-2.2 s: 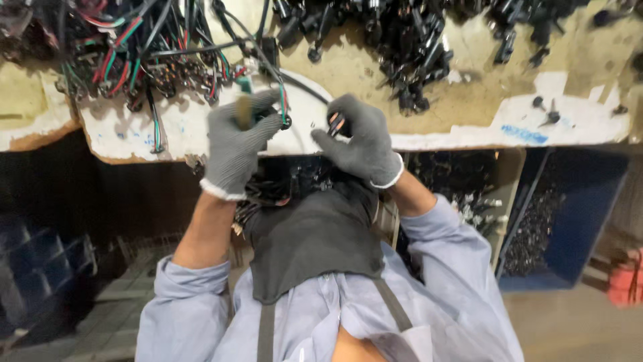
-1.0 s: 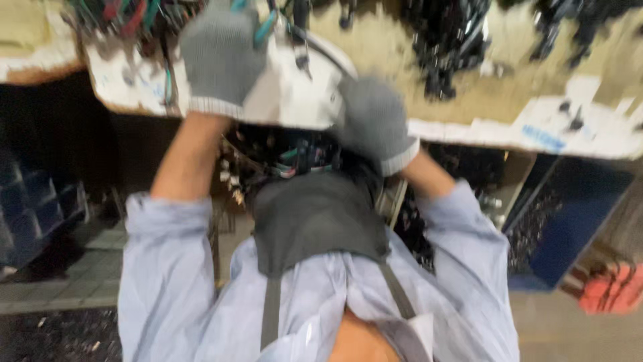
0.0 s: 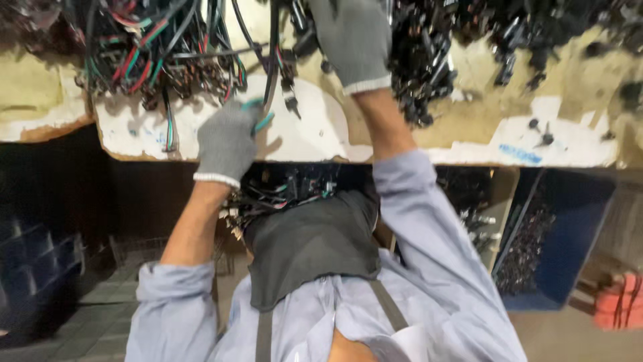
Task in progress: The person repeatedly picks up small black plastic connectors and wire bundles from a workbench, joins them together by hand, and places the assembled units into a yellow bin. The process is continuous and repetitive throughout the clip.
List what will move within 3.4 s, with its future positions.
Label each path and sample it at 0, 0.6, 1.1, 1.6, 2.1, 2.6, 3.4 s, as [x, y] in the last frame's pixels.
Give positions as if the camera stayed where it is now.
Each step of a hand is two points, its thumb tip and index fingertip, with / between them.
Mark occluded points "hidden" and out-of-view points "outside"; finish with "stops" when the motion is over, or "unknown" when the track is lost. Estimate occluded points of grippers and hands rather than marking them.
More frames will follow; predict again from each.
teal-handled pliers: [257, 114] [256, 120] [279, 147] [251, 210] [288, 75] [239, 122] [244, 122]
black cable with colored wires: [273, 55] [273, 74] [290, 105] [271, 144] hidden hidden hidden
black plastic connector: hidden [373, 85] [325, 172] hidden hidden hidden hidden
left hand: [267, 123]/[261, 111] [262, 133]/[263, 120] [301, 169]/[302, 146] [305, 241]/[304, 213] [311, 90]/[285, 85] [248, 135]/[244, 128] [258, 134]/[244, 124]
right hand: outside/[337, 5] [358, 88]/[357, 69] [306, 196]/[320, 160] [302, 205]/[302, 192] [307, 216]/[307, 195] [268, 57]/[290, 44] [313, 155]/[327, 144]

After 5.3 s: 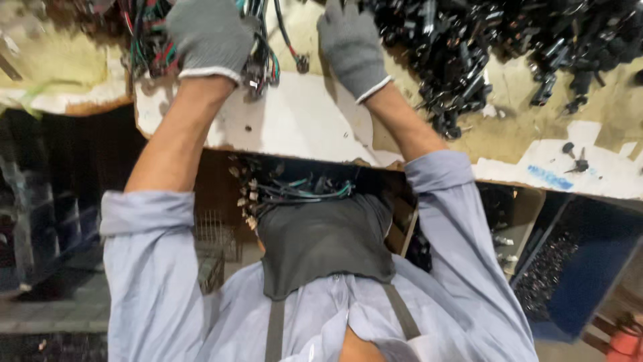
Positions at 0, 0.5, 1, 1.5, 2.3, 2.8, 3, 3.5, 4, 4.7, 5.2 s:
teal-handled pliers: hidden hidden [240, 29] [290, 133] [271, 120] [315, 170] [190, 193] [294, 99] [292, 94] [306, 111] [296, 152]
bunch of black cables: hidden hidden [310, 61] [295, 65] stops
black plastic connector: hidden [429, 94] [478, 117] [449, 95] [353, 173] [344, 185] [339, 196] [333, 198] [327, 201] hidden hidden
black cable with colored wires: hidden hidden hidden [316, 87] [309, 90] [337, 109] [333, 125] [291, 193] hidden hidden hidden
black plastic connector: hidden hidden hidden hidden hidden hidden hidden hidden [399, 108] [396, 148] [348, 175]

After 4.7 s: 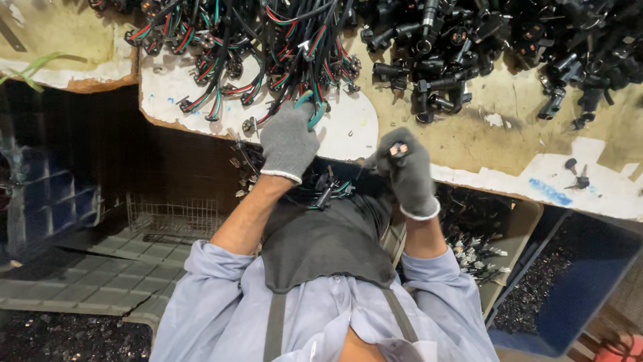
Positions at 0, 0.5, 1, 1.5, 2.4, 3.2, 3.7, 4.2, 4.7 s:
teal-handled pliers: [310, 108] [296, 149] [327, 132] [295, 146] [290, 130] [277, 142] [270, 138] [326, 219] [289, 100]
black plastic connector: [398, 152] [348, 175] [377, 158] [362, 169] [421, 63] [359, 170] [355, 181] hidden hidden
black cable with colored wires: hidden [327, 94] [318, 94] [351, 79] hidden hidden hidden hidden hidden
black cable with colored wires: hidden hidden hidden hidden [311, 92] [310, 103] [339, 109] [285, 153] hidden
left hand: [322, 131]/[313, 113] [308, 158]/[312, 142] [339, 140]/[326, 140] [316, 158]/[314, 152] [302, 144]/[296, 136] [317, 165]/[319, 149] [299, 152]/[296, 150] [348, 231]/[351, 225] [292, 115]/[289, 106]
right hand: [388, 147]/[383, 145] [328, 194]/[348, 166] [362, 160]/[373, 155] [338, 187]/[362, 160] [398, 44]/[405, 45] [334, 178]/[355, 159] [327, 200]/[342, 173] [323, 232]/[324, 210] [375, 79]/[386, 63]

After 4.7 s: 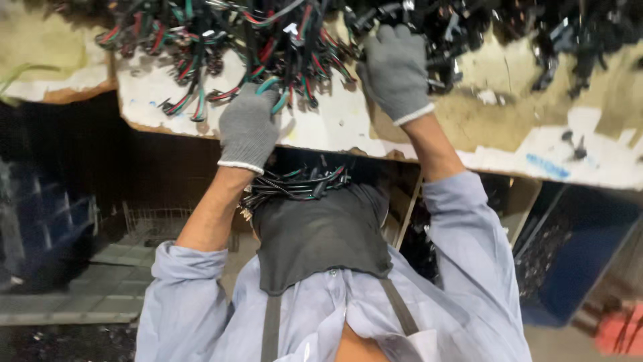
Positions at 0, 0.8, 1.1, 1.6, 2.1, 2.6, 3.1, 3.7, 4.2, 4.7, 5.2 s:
teal-handled pliers: [273, 93] [301, 153] [245, 215] [300, 91] [306, 121] [294, 97] [279, 99] [306, 139] [317, 320] [270, 98] [331, 121]
black cable with colored wires: hidden [337, 103] [311, 135] hidden hidden hidden hidden hidden hidden hidden hidden
black cable with colored wires: hidden hidden hidden hidden [314, 68] [309, 59] [307, 57] [325, 93] [270, 171] hidden hidden
black plastic connector: hidden hidden hidden hidden [410, 88] [375, 153] [358, 161] [341, 167] hidden hidden hidden
left hand: [278, 108]/[273, 99] [322, 169]/[327, 146] [309, 240]/[315, 223] [320, 108]/[304, 108] [316, 133]/[313, 127] [304, 117]/[296, 99] [310, 123]/[302, 112] [330, 164]/[324, 148] [331, 306]/[348, 295] [285, 105]/[280, 100] [332, 134]/[331, 129]
right hand: [360, 63]/[369, 44] [317, 202]/[324, 159] [318, 197]/[323, 185] [325, 206]/[332, 182] [398, 96]/[415, 85] [357, 140]/[372, 136] [333, 154]/[349, 148] [322, 192]/[329, 154] [312, 228]/[310, 209] [369, 151]/[373, 137] [442, 86]/[454, 77]

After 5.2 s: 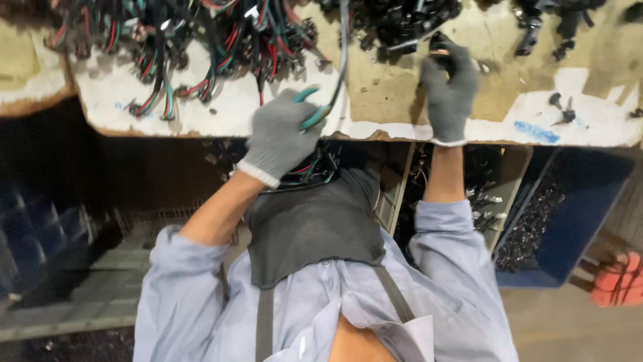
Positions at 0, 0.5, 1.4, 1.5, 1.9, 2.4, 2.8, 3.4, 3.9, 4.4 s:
teal-handled pliers: [310, 106] [296, 100] [295, 101] [301, 106] [298, 126] [273, 205] [263, 107] [261, 99] [198, 142] [277, 146]
black cable with colored wires: [343, 60] [333, 57] [332, 53] [332, 54] [356, 104] [323, 133] [286, 169] hidden hidden hidden
black plastic connector: [442, 55] [372, 127] [355, 143] [352, 144] [336, 159] hidden hidden hidden hidden hidden
black plastic connector: hidden [400, 48] [400, 48] [400, 48] [400, 48] [400, 48] [400, 48] [399, 56] [325, 132] [329, 155]
black cable with colored wires: hidden hidden hidden hidden hidden hidden hidden [262, 71] [270, 125] [306, 95]
left hand: [314, 118]/[312, 113] [290, 110]/[301, 99] [288, 119]/[297, 105] [288, 118]/[300, 102] [322, 153]/[328, 126] [325, 229]/[332, 217] [268, 128]/[270, 116] [262, 121]/[260, 97] [272, 160]/[271, 141] [299, 158]/[300, 141]
right hand: [424, 58]/[436, 47] [353, 122]/[366, 115] [332, 136]/[347, 133] [330, 137]/[346, 132] [318, 182]/[328, 143] [308, 185]/[322, 172] [314, 199]/[310, 175] [399, 66]/[412, 49] [322, 126]/[322, 118] [307, 179]/[315, 143]

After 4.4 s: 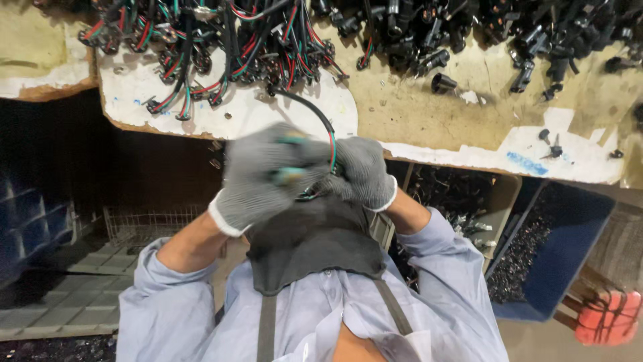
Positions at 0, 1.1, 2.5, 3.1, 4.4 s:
teal-handled pliers: [290, 158] [288, 127] [297, 111] [313, 134] [303, 243]
black cable with colored wires: hidden [309, 84] [310, 55] [329, 93] [305, 158]
black plastic connector: hidden hidden [364, 141] [353, 157] hidden
left hand: [310, 171]/[313, 155] [298, 132]/[295, 120] [293, 130]/[298, 117] [327, 163]/[333, 133] [343, 263]/[350, 258]
right hand: [312, 193]/[322, 159] [389, 61]/[405, 36] [342, 140]/[353, 128] [330, 175]/[342, 142] [320, 218]/[317, 197]

